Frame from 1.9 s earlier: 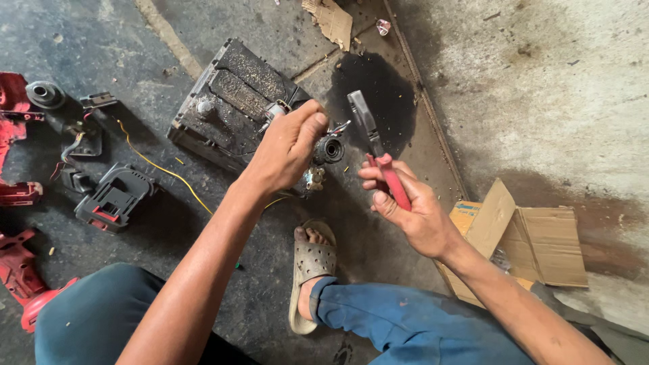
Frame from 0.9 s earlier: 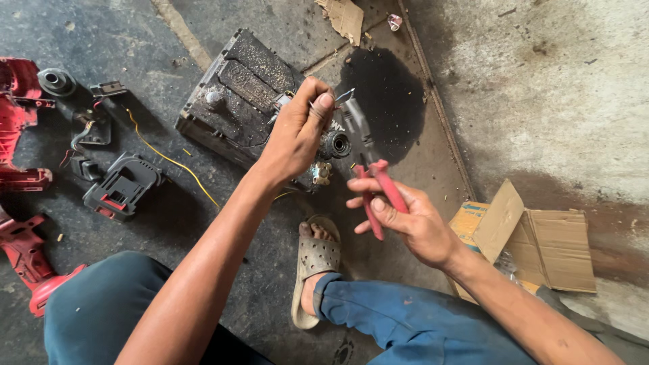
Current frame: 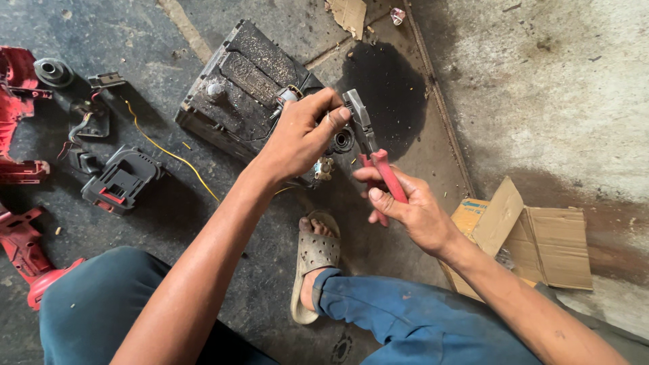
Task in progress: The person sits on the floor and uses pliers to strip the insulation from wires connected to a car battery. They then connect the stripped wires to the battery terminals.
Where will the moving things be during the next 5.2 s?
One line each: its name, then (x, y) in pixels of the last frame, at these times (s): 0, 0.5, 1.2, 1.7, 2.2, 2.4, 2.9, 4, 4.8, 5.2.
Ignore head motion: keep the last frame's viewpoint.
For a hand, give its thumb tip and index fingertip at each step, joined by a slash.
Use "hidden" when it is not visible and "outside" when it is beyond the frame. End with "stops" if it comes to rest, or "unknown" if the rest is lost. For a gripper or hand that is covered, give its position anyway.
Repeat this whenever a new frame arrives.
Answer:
red-handled pliers: (375, 153) (372, 154) (380, 159) (380, 155) (367, 157) (366, 157) (367, 156) (370, 161) (373, 164) (397, 145)
small electric motor with lead wires: (288, 97) (288, 98) (283, 97) (282, 98) (283, 97) (283, 97) (282, 97) hidden (258, 143) (261, 148)
left hand: (348, 111)/(333, 118) (343, 116)/(330, 120) (353, 125)/(306, 135) (337, 121)/(313, 128) (335, 109)/(319, 125) (337, 112)/(318, 128) (336, 113)/(317, 128) (352, 140)/(322, 141) (358, 142)/(315, 150) (356, 146)/(316, 149)
right hand: (372, 194)/(359, 178) (366, 192)/(364, 189) (373, 184)/(356, 169) (374, 193)/(361, 165) (361, 207)/(353, 175) (359, 203)/(352, 175) (361, 199)/(350, 179) (367, 197)/(366, 201) (371, 199)/(362, 200) (383, 183)/(371, 152)

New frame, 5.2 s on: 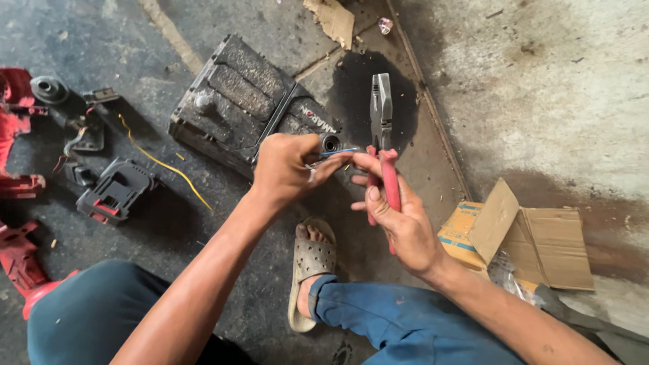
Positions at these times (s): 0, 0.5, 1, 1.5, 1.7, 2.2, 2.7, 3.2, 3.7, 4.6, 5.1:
red-handled pliers: (384, 155) (371, 176) (363, 181) (362, 181) (362, 181) (364, 185) (370, 194) (375, 188) (371, 186) (359, 202) (365, 204)
small electric motor with lead wires: (256, 162) hidden hidden hidden hidden hidden (246, 180) (253, 187) (251, 201) (234, 198) (238, 192)
left hand: (346, 157)/(308, 162) (326, 141)/(302, 162) (325, 137)/(303, 161) (328, 144)/(306, 165) (328, 145)/(305, 168) (332, 152)/(317, 154) (346, 181)/(322, 179) (357, 191)/(315, 201) (347, 184)/(309, 201) (337, 188)/(304, 189) (337, 184)/(305, 196)
right hand: (372, 193)/(361, 163) (362, 225)/(354, 187) (358, 231)/(349, 193) (362, 230)/(347, 204) (361, 231)/(347, 209) (360, 224)/(364, 227) (376, 231)/(375, 231) (369, 221)/(352, 208) (366, 224)/(351, 196) (360, 244)/(347, 206) (363, 241)/(360, 235)

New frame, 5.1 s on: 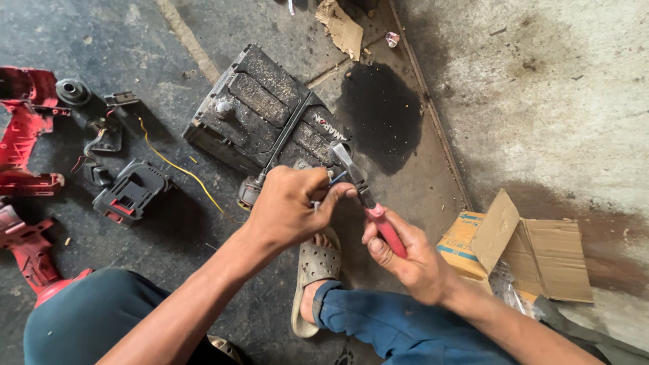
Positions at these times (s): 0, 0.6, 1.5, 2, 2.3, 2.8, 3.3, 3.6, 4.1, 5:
red-handled pliers: (372, 208) (383, 195) (368, 206) (357, 210) (363, 208) (362, 217) (436, 131) (395, 199) (373, 212) (369, 223)
small electric motor with lead wires: (250, 193) (252, 185) (242, 200) (240, 200) (247, 192) (246, 191) (252, 206) hidden hidden hidden
left hand: (346, 188)/(316, 198) (350, 194)/(311, 205) (319, 167)/(310, 183) (322, 180)/(306, 192) (332, 194)/(312, 192) (340, 196)/(299, 219) (349, 203)/(297, 220) (322, 178)/(296, 210) (308, 184)/(289, 224) (316, 190)/(298, 216)
right hand: (370, 244)/(366, 238) (373, 216)/(356, 189) (379, 274)/(349, 213) (366, 269)/(346, 226) (366, 264)/(354, 230) (367, 274)/(354, 236) (409, 189)/(409, 127) (403, 264)/(373, 203) (390, 280)/(353, 222) (387, 283)/(357, 245)

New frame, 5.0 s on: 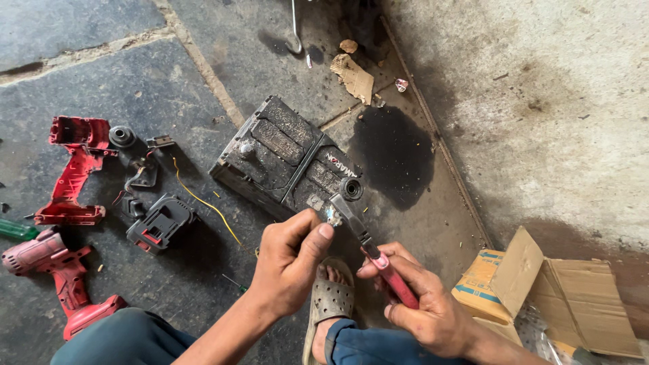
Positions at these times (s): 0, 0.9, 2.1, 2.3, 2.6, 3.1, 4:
red-handled pliers: (376, 258) (374, 266) (380, 268) (376, 271) (370, 274) (372, 277) (370, 257)
small electric motor with lead wires: hidden (265, 236) (262, 258) (260, 258) (263, 254) (264, 259) hidden
left hand: (328, 227)/(314, 249) (346, 263)/(329, 243) (325, 246)/(305, 263) (322, 235)/(302, 256) (326, 238)/(320, 259) (330, 247)/(320, 269) (362, 231)/(320, 256)
right hand: (393, 313)/(366, 277) (372, 308)/(376, 297) (400, 315)/(361, 279) (400, 317)/(359, 281) (391, 316)/(361, 293) (391, 315)/(370, 303) (379, 317)/(366, 285)

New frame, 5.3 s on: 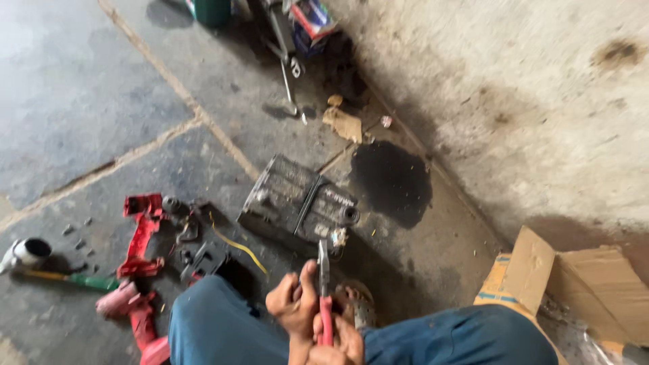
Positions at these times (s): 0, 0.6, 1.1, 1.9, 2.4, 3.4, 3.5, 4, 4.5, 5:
red-handled pliers: (326, 301) (414, 310) (345, 282) hidden hidden (316, 252) stops
small electric motor with lead wires: hidden (322, 303) (303, 293) (313, 297) (318, 299) (294, 339) (294, 332) (289, 322) (281, 321) (287, 309)
left hand: (308, 261)/(300, 295) (301, 307)/(293, 317) (277, 272)/(294, 276) (250, 285)/(271, 279) (264, 297)/(286, 292) (219, 355)/(222, 349) (216, 357)/(213, 351) (294, 327)/(282, 322) (277, 322)/(272, 312) (283, 310)/(280, 312)
right hand: (322, 344)/(319, 320) (424, 345)/(419, 336) (338, 296)/(341, 289) (326, 297)/(323, 283) (325, 288)/(325, 284) (304, 298)/(301, 302) (303, 297)/(300, 301) (301, 293)/(295, 294) (297, 307)/(293, 291) (293, 316)/(295, 284)

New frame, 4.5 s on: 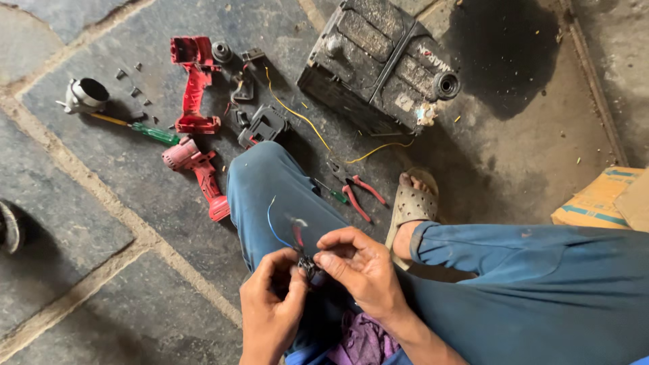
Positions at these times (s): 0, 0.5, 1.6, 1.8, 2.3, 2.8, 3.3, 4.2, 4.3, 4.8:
small electric motor with lead wires: (306, 270) (313, 259) (326, 259) (309, 227) (330, 185) (318, 194) (311, 202) (311, 262) (309, 263) (324, 245)
left hand: (301, 269)/(297, 256) (309, 257)/(306, 256) (312, 240)/(308, 233) (307, 208)/(308, 202) (331, 139)/(332, 138) (311, 157)/(315, 159) (301, 173)/(302, 174) (289, 247)/(299, 251) (298, 247)/(304, 249) (321, 227)/(335, 219)
right hand: (326, 258)/(323, 237) (320, 271)/(327, 234) (349, 234)/(340, 226) (352, 208)/(341, 201) (378, 164)/(369, 155) (364, 166)/(345, 169) (337, 177)/(321, 184) (348, 227)/(332, 217) (338, 223)/(327, 217) (334, 212)/(332, 207)

